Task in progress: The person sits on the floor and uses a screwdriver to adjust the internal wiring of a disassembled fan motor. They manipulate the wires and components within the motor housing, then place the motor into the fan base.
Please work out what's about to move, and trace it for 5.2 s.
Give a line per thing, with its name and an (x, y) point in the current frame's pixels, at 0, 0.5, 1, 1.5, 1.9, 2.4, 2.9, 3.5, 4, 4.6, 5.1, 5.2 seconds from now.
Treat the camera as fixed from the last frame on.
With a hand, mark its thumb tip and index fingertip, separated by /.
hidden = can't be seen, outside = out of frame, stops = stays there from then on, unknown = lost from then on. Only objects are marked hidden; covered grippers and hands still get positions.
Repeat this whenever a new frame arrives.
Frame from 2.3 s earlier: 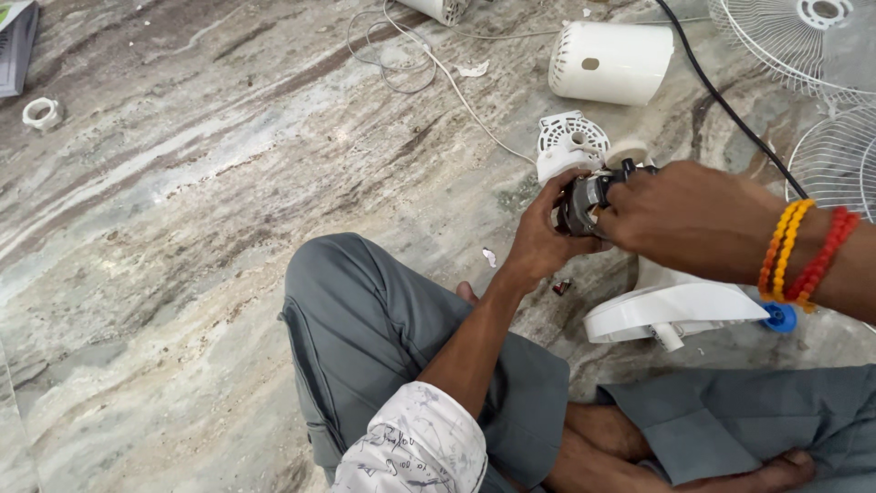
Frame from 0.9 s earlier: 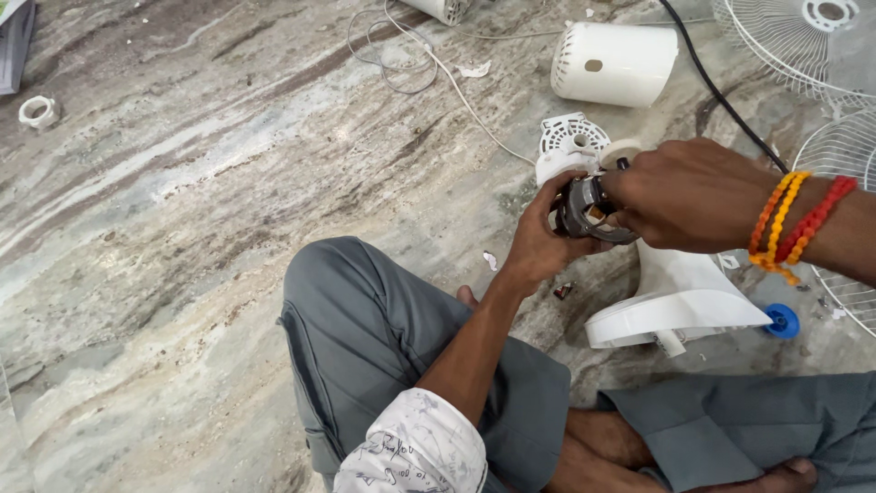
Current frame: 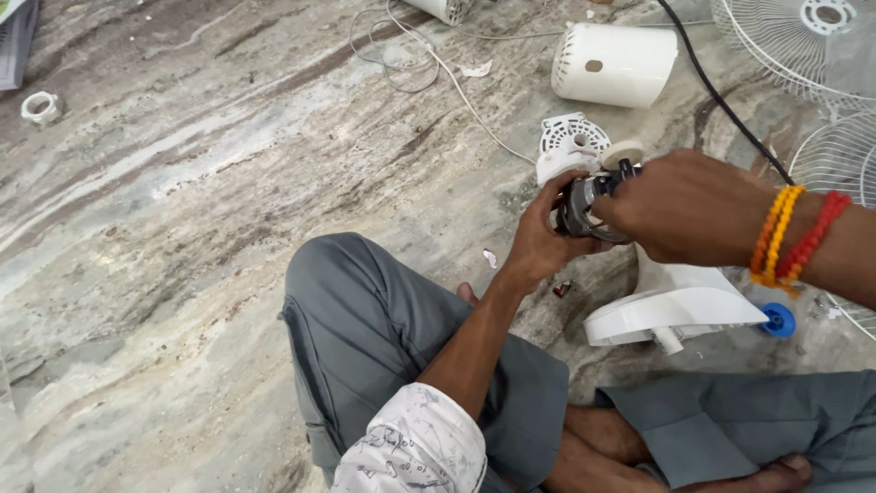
left hand: (609, 251)/(588, 175) (605, 243)/(585, 172) (607, 248)/(587, 173) (601, 239)/(572, 168) (607, 245)/(585, 173) (614, 252)/(594, 178) (617, 255)/(599, 179) (613, 250)/(592, 173) (612, 252)/(593, 175) (609, 251)/(590, 177) (615, 258)/(599, 183) (615, 256)/(597, 182)
right hand: (640, 211)/(637, 211) (616, 231)/(616, 196) (635, 223)/(616, 218) (622, 230)/(645, 210) (652, 210)/(621, 200) (614, 213)/(645, 208) (655, 212)/(638, 212) (651, 227)/(632, 217) (626, 213)/(639, 216) (652, 222)/(639, 215) (618, 217)/(640, 210) (636, 235)/(635, 216)

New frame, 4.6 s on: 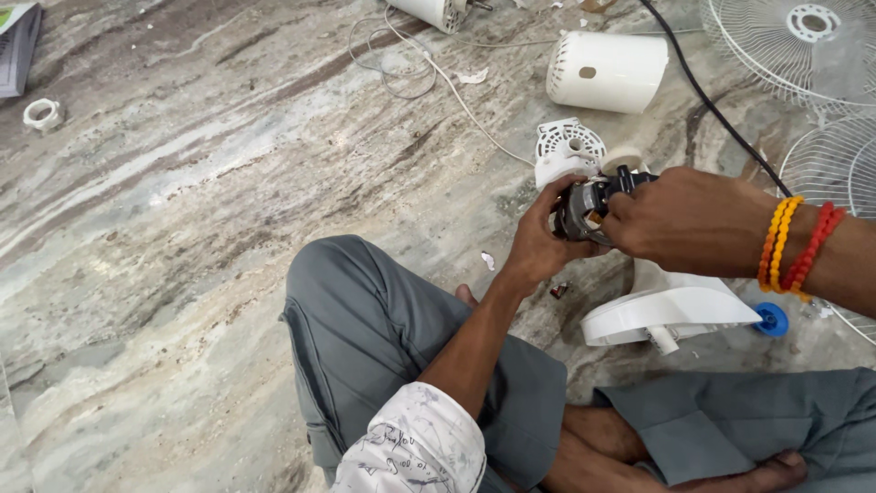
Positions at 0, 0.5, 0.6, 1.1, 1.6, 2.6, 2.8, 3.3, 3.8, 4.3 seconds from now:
right hand: (648, 223)/(636, 217) (615, 219)/(636, 212) (633, 236)/(632, 218) (653, 232)/(645, 226) (628, 235)/(641, 222) (631, 232)/(636, 221) (636, 233)/(626, 213) (650, 222)/(627, 219) (633, 235)/(631, 220) (617, 231)/(624, 220)

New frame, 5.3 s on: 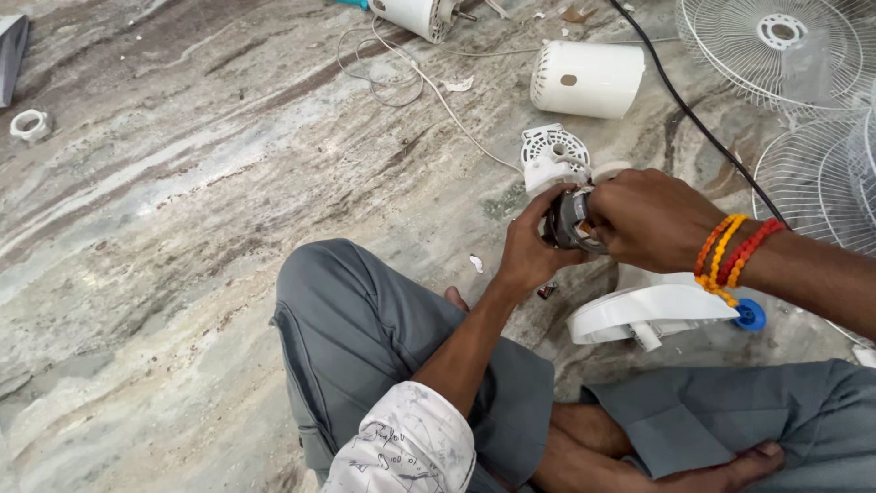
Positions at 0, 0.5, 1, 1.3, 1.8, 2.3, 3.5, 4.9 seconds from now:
fan motor with black gearbox: (571, 219) (573, 215) (579, 211) (578, 209) (591, 226) (588, 222) (556, 202) (561, 198)
yellow-handled screwdriver: hidden hidden (655, 217) (700, 205) (660, 213) (648, 211) (713, 248) hidden
left hand: (594, 257)/(571, 187) (592, 253)/(568, 182) (580, 258)/(560, 185) (577, 258)/(559, 185) (579, 274)/(573, 196) (573, 265)/(566, 183) (574, 237)/(539, 182) (569, 243)/(542, 174)
right hand: (613, 232)/(619, 232) (610, 227)/(619, 228) (659, 216)/(671, 213) (711, 211)/(700, 221) (644, 228)/(650, 217) (621, 224)/(634, 211) (700, 256)/(708, 251) (664, 205)/(664, 197)

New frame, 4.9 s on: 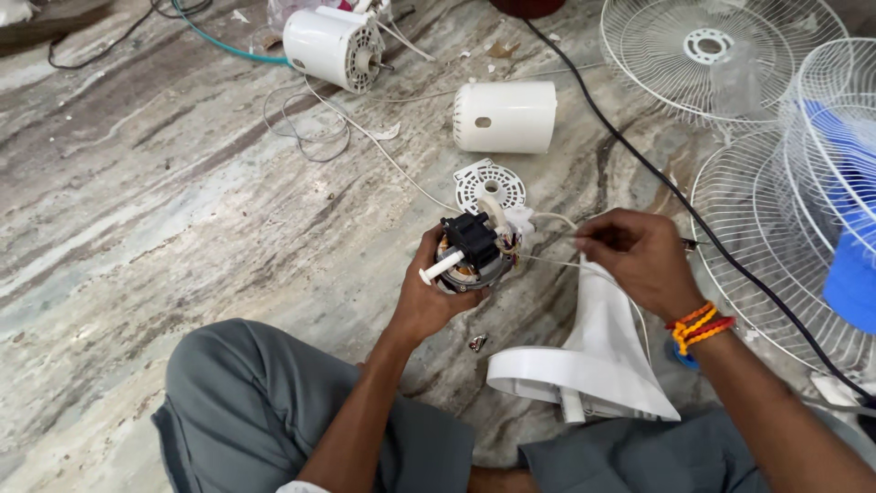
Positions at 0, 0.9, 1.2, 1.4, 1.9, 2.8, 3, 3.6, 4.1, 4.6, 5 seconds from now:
yellow-handled screwdriver: hidden hidden hidden hidden hidden (617, 296) (617, 296) (644, 246) (564, 235) (547, 230) (533, 234)
white plastic fan base: (600, 345) (600, 345) (600, 345) (600, 345) (600, 345) (554, 343) (549, 354) stops
right hand: (580, 245)/(580, 236) (517, 269)/(520, 261) (514, 260)/(510, 250) (517, 263)/(514, 248) (521, 276)/(515, 263) (620, 316)/(611, 305) (637, 291)/(644, 289) (638, 248)/(652, 239) (572, 236)/(584, 197) (552, 232)/(561, 194) (529, 233)/(530, 190)

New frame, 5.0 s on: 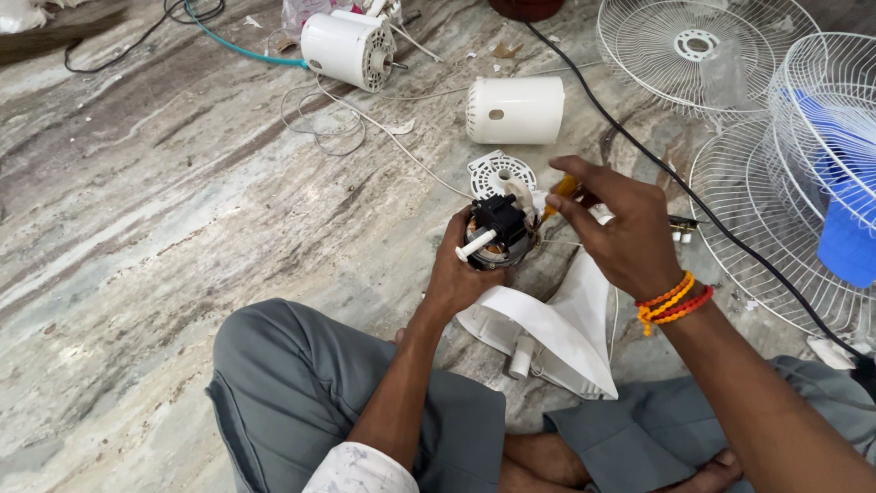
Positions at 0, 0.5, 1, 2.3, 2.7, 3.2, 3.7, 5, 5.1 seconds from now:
yellow-handled screwdriver: (556, 200) (549, 202) (545, 203) (552, 198) (551, 200) (547, 204) (543, 204) (541, 202) (541, 210)
right hand: (553, 199)/(554, 159) (551, 181)/(553, 160) (550, 185)/(548, 164) (570, 187)/(555, 150) (555, 181)/(558, 152) (546, 181)/(551, 156) (547, 184)/(550, 157) (548, 185)/(547, 168) (536, 186)/(552, 170)

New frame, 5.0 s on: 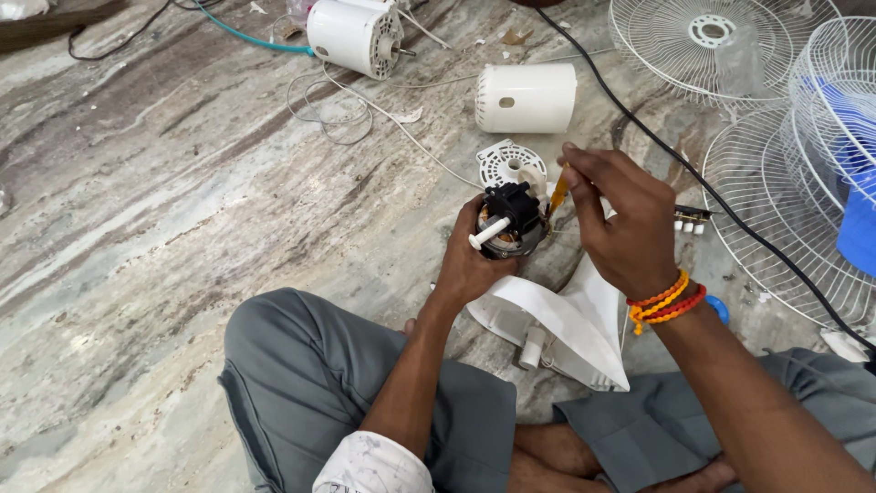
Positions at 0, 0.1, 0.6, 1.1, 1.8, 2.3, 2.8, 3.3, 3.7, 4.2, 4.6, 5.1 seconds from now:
right hand: (567, 176)/(566, 158) (554, 177)/(570, 161) (558, 188)/(549, 149) (551, 186)/(553, 158) (561, 184)/(563, 159) (561, 181)/(563, 156) (559, 184)/(562, 164) (558, 186)/(560, 163) (569, 183)/(572, 163) (585, 191)/(580, 158) (574, 192)/(569, 166) (567, 185)/(565, 167)

